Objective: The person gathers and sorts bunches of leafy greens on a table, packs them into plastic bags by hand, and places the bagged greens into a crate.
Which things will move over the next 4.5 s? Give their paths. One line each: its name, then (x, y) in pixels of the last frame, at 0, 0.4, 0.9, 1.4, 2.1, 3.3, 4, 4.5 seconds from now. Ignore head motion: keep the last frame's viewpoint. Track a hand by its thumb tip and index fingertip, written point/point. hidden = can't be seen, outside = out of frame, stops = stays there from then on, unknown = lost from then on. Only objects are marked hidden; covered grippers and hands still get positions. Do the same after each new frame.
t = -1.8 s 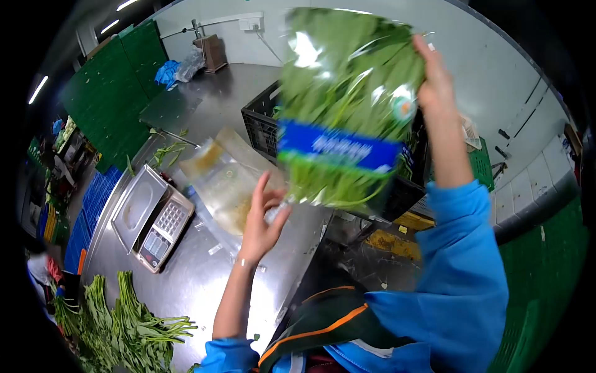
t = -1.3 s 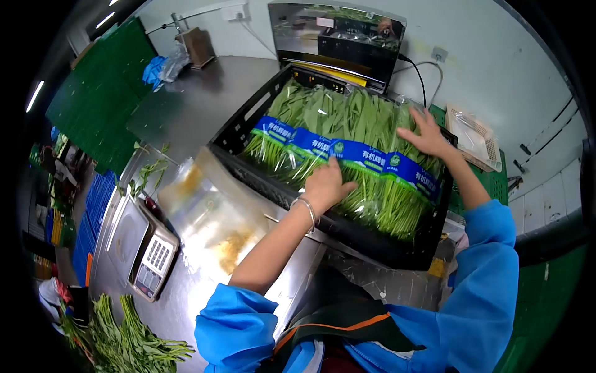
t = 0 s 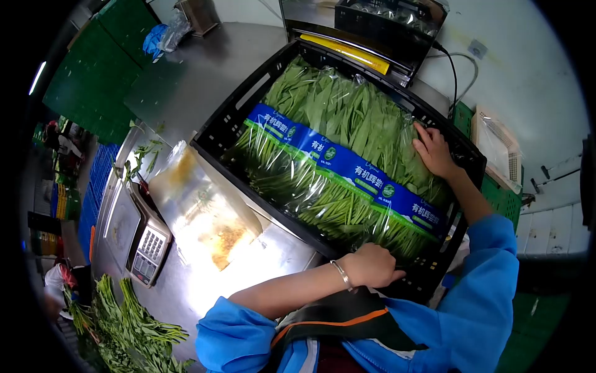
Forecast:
filled bag of greens with blue label: (389, 182) (265, 252) stops
bunch of broad-leaved water spinach: (144, 331) (144, 331) (144, 331) (150, 340) (156, 358) (152, 352) (165, 339) (170, 341)
left hand: (400, 276)/(378, 274) (376, 281)/(374, 276) (200, 353)/(199, 348) (177, 342)/(178, 340) (169, 348)/(170, 346) (176, 355)/(175, 352) (189, 343)/(190, 339) (201, 348)/(203, 345)
right hand: (418, 140)/(418, 125) (411, 111)/(399, 101) (163, 332)/(158, 322) (177, 335)/(171, 328) (129, 292)/(116, 295) (169, 340)/(173, 338) (190, 342)/(193, 333) (197, 336)/(199, 329)

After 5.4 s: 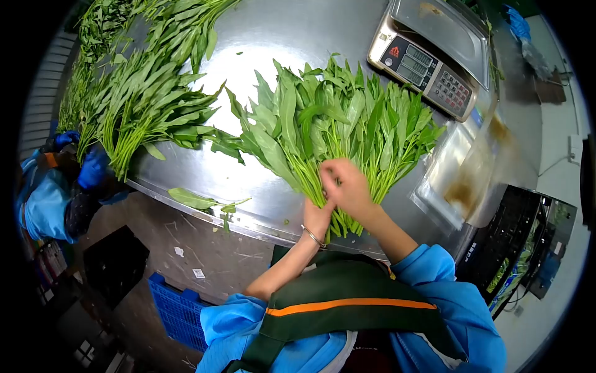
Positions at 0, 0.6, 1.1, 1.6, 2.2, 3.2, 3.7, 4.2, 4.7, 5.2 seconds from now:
bunch of broad-leaved water spinach: (331, 145) (329, 145) (324, 144) (328, 147) (331, 135) (352, 151) (344, 175) (385, 128) (463, 32) (459, 31)
left hand: (335, 193)/(327, 189) (327, 191)/(329, 194) (316, 191)/(323, 199) (322, 191)/(326, 199) (326, 196)/(328, 199) (356, 222)/(358, 207) (339, 233)/(339, 218) (392, 184)/(380, 165) (458, 34)/(432, 16) (262, 203)/(236, 173)
right hand: (326, 170)/(329, 166) (353, 151)/(361, 145) (348, 143)/(356, 135) (350, 135)/(352, 135) (346, 139)/(346, 138) (373, 211)/(376, 196) (352, 242)/(363, 216) (404, 200)/(432, 157) (467, 52)/(478, 55) (468, 177)/(484, 163)

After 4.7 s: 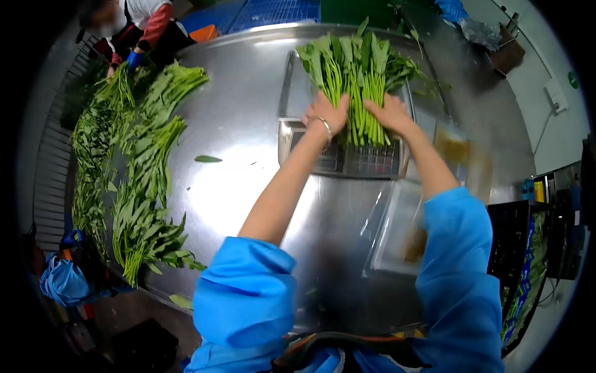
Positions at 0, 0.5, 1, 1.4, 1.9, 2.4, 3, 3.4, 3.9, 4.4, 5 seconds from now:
bunch of broad-leaved water spinach: (356, 84) (351, 86) (351, 86) (356, 84) (482, 221) (427, 255) (383, 296) (360, 276) (441, 315) (405, 334) (399, 288)
stained translucent wrapping sheet: (447, 177) (451, 199) (415, 262) (406, 265) (406, 265) (420, 263) (384, 285) (360, 276) (441, 320) (406, 339) (394, 298)
clear plastic bag with blue label: hidden (413, 210) (413, 210) (413, 210) (413, 210) (413, 210) (413, 210) (413, 210) (426, 206) (426, 218) (406, 234)
left hand: (343, 97)/(316, 91) (234, 302)/(210, 283) (228, 266)/(221, 255) (339, 95)/(323, 95) (428, 262)/(426, 231) (374, 261)/(372, 239) (340, 294)/(370, 275) (350, 281)/(327, 271) (403, 260)/(405, 254) (414, 280)/(413, 277) (408, 296)/(391, 276)
right hand: (368, 106)/(388, 95) (416, 237)/(434, 211) (401, 224)/(427, 203) (370, 91)/(396, 89) (440, 264)/(459, 253) (447, 287)/(446, 287) (391, 293)/(381, 295) (365, 313)/(367, 283) (435, 341)/(455, 321) outside/(414, 360) (436, 308)/(435, 301)

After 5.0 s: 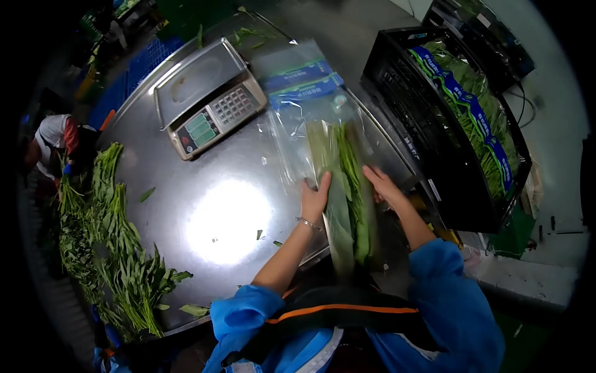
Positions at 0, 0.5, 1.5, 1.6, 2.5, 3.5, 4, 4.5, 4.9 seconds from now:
bunch of broad-leaved water spinach: (348, 191) (339, 176) (332, 190) (332, 188) (304, 191) (304, 191) (301, 195) (299, 191) (304, 191)
stained translucent wrapping sheet: (345, 200) (339, 185) (346, 202) (336, 197) (325, 105) stops
clear plastic bag with blue label: (317, 145) (334, 176) (340, 185) (340, 183) (307, 190) (307, 190) (303, 196) (305, 195) (312, 196)
left hand: (325, 179)/(302, 176) (323, 252)/(322, 250) (290, 297)/(221, 223) (289, 297)/(221, 223) (321, 288)/(313, 281) (350, 301)/(352, 291) (353, 306)/(356, 303) (330, 274)/(342, 263) (323, 275)/(326, 269)
right hand: (366, 172)/(372, 172) (377, 241)/(376, 239) outside outside (372, 195)/(380, 178) (370, 306)/(367, 303) (354, 278)/(356, 269) (354, 273)/(354, 270) (402, 292)/(400, 293)

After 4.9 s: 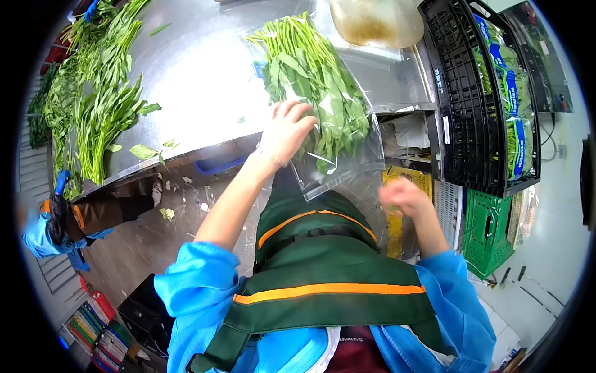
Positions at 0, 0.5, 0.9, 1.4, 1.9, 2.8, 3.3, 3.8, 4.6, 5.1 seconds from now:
bunch of broad-leaved water spinach: (312, 86) (311, 91) (314, 91) (311, 90) (300, 103) (289, 64) (536, 79) (492, 54) (488, 60) hidden
clear plastic bag with blue label: (317, 98) (313, 98) (317, 98) (314, 96) (300, 102) (288, 66) (535, 80) (492, 55) (488, 60) hidden
left hand: (305, 128)/(311, 121) (298, 176)/(301, 178) (293, 183)/(298, 185) (286, 186)/(291, 180) (243, 148)/(245, 156) outside (370, 6)/outside (472, 25)/(480, 15) (414, 48)/(428, 32) (116, 165)/(98, 159)
right hand: (385, 199)/(382, 201) (338, 196)/(335, 190) (333, 206)/(329, 202) (388, 163)/(385, 150) (363, 127)/(360, 138) (356, 105)/(378, 54) unknown

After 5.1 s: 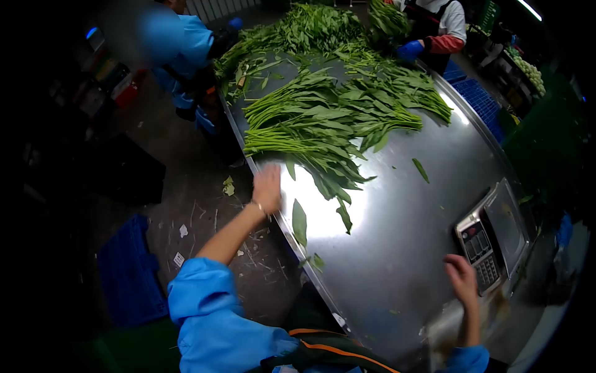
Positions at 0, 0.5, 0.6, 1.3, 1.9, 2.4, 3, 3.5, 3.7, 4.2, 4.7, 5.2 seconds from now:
bunch of long-stemmed water spinach: (307, 151) (311, 155) (313, 154) (405, 194) (401, 223) (450, 227) (406, 252) (403, 252) (403, 252) (404, 252) (403, 248) (400, 250)
left hand: (278, 195)/(278, 167) (264, 144)/(276, 124) (265, 142)/(275, 124) (373, 239)/(365, 203) (385, 213)/(395, 229) (416, 259)/(417, 257) (395, 298)/(398, 281) (397, 300)/(399, 280) (397, 301)/(398, 280) (393, 276)/(394, 279) stops
right hand: (450, 267)/(449, 261) (308, 220)/(309, 211) (318, 221)/(317, 215) (383, 207)/(370, 205) (411, 243)/(392, 238) (412, 270)/(416, 263) (400, 286)/(395, 286) (406, 276)/(422, 270) (407, 274)/(409, 275) (405, 273)/(407, 274) (389, 293)/(389, 291) (392, 267)/(395, 266)

